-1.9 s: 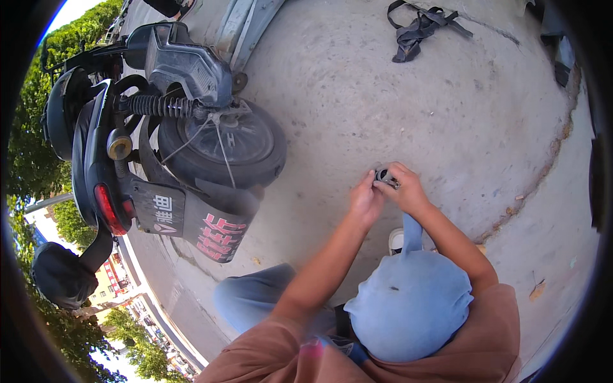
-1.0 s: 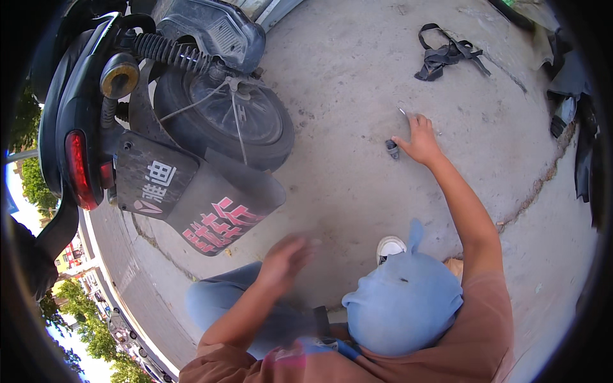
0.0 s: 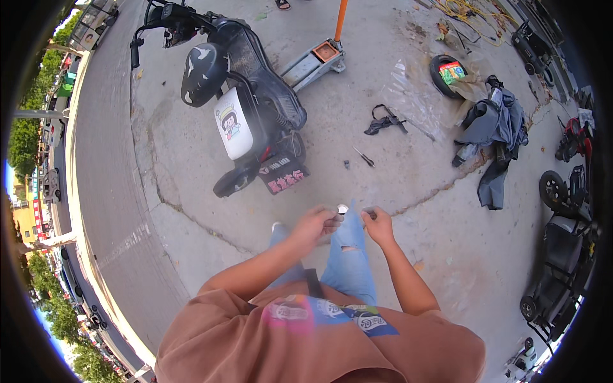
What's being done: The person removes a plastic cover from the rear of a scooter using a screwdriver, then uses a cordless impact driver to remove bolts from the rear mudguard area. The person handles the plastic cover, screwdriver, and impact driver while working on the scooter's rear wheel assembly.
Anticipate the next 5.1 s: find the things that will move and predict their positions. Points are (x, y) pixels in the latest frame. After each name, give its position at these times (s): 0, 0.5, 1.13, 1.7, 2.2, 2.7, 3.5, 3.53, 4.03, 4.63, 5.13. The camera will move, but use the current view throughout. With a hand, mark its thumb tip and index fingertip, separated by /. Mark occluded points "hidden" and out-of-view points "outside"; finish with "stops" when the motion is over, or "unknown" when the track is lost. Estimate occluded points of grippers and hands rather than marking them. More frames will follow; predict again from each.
teal cordless impact driver: outside outside outside outside outside outside outside outside outside (153, 7) (112, 62)
left hand: (335, 213)/(338, 214) (312, 230)/(317, 230) (126, 214)/(129, 212) (104, 192)/(106, 191) (98, 87)/(100, 88) (131, 27)/(132, 27) outside outside outside (142, 10)/(154, 6) (111, 58)/(119, 57)
right hand: (364, 212)/(366, 212) (348, 229)/(351, 228) (151, 201)/(156, 201) (101, 120)/(105, 121) (118, 68)/(120, 70) (155, 8)/(157, 10) outside outside outside (151, 4)/(153, 9) (111, 55)/(113, 58)

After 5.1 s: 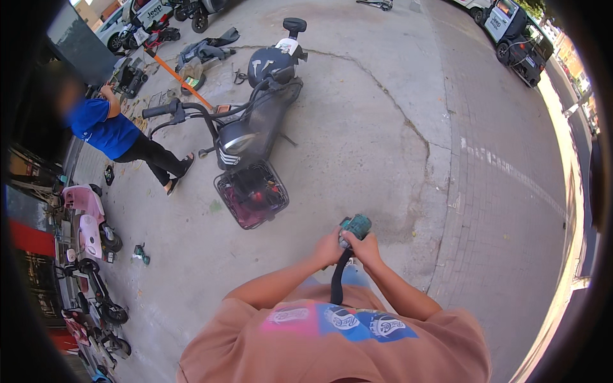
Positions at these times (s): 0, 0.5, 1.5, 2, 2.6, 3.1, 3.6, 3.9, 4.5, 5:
teal cordless impact driver: (355, 229) (414, 122) outside outside (263, 4) (256, 32) (258, 68) (259, 79) stops
black socket: hidden hidden hidden outside (266, 11) (265, 37) (269, 70) (271, 79) stops
left hand: (355, 252)/(340, 232) (409, 131)/(405, 114) outside outside (266, 13)/(268, 12) (264, 40)/(265, 40) (267, 73)/(268, 74) (268, 81)/(268, 83) stops
right hand: (345, 234)/(348, 236) (417, 135)/(421, 117) (361, 3)/(357, 4) outside (268, 5)/(268, 6) (262, 31)/(261, 32) (263, 67)/(264, 68) (264, 78)/(264, 80) stops

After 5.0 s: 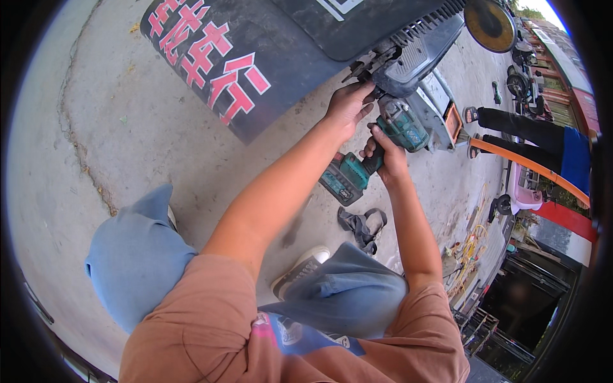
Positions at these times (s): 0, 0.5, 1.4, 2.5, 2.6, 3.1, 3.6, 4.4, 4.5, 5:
teal cordless impact driver: (396, 132) (390, 132) (395, 132) (396, 153) (396, 158) (374, 188) stops
left hand: (373, 85)/(371, 84) (372, 83)/(371, 82) (374, 85)/(372, 85) (369, 79)/(366, 77) (369, 78)/(366, 79) (354, 104)/(380, 138) (361, 104)/(386, 136) (370, 108)/(393, 138) stops
right hand: (375, 127)/(370, 127) (370, 129)/(364, 126) (372, 133)/(369, 131) (374, 156)/(369, 150) (372, 164)/(368, 155) (347, 201)/(348, 191) (347, 197)/(349, 189) (347, 202)/(349, 194) stops

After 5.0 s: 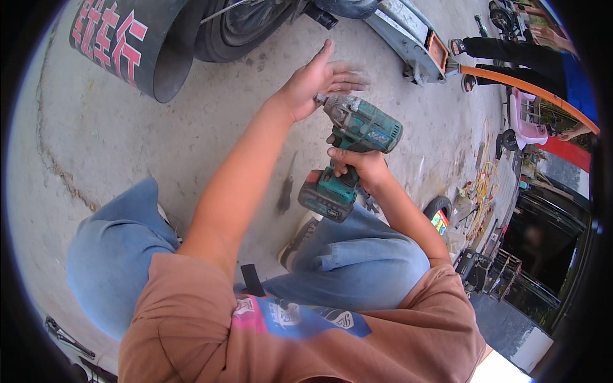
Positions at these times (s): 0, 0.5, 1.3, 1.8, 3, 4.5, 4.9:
teal cordless impact driver: (360, 131) (360, 131) (365, 132) (357, 142) (358, 136) (353, 152) (359, 140)
left hand: (329, 41)/(364, 69) (316, 46)/(347, 67) (343, 139)/(353, 127) (314, 52)/(358, 81) (332, 116)/(348, 100) (295, 49)/(354, 65) (302, 52)/(334, 66)
right hand: (330, 151)/(330, 144) (332, 153)/(330, 145) (336, 152)/(339, 149) (328, 159)/(331, 154) (328, 161)/(329, 151) (329, 166)/(330, 153) (329, 156)/(331, 146)

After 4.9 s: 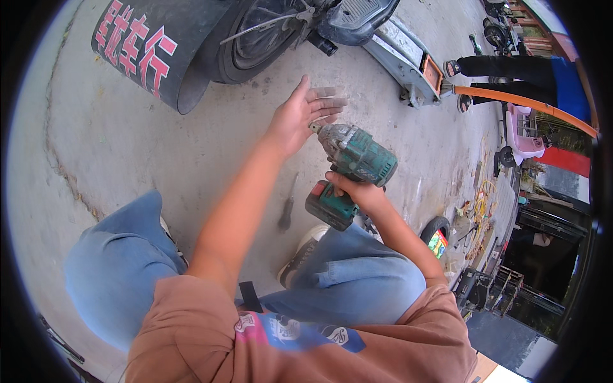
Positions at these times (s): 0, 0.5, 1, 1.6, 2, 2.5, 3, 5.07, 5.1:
teal cordless impact driver: (357, 160) (364, 97) (368, 90) (364, 87) (363, 85) (362, 84) (360, 85) (361, 156) (361, 159)
black socket: (325, 45) (329, 49) (330, 49) (329, 50) (330, 50) (322, 45) (322, 45) (326, 131) (327, 133)
left hand: (305, 77)/(334, 90) (319, 45)/(319, 47) (324, 49)/(321, 50) (327, 47)/(325, 48) (328, 48)/(328, 49) (253, 25)/(251, 27) (249, 29)/(256, 30) (315, 120)/(325, 126) (315, 123)/(324, 129)
right hand: (329, 175)/(331, 166) (343, 97)/(335, 100) (345, 91)/(341, 93) (344, 90)/(338, 93) (340, 85)/(333, 89) (339, 88)/(332, 90) (339, 87)/(341, 93) (344, 164)/(344, 165) (343, 168)/(342, 168)

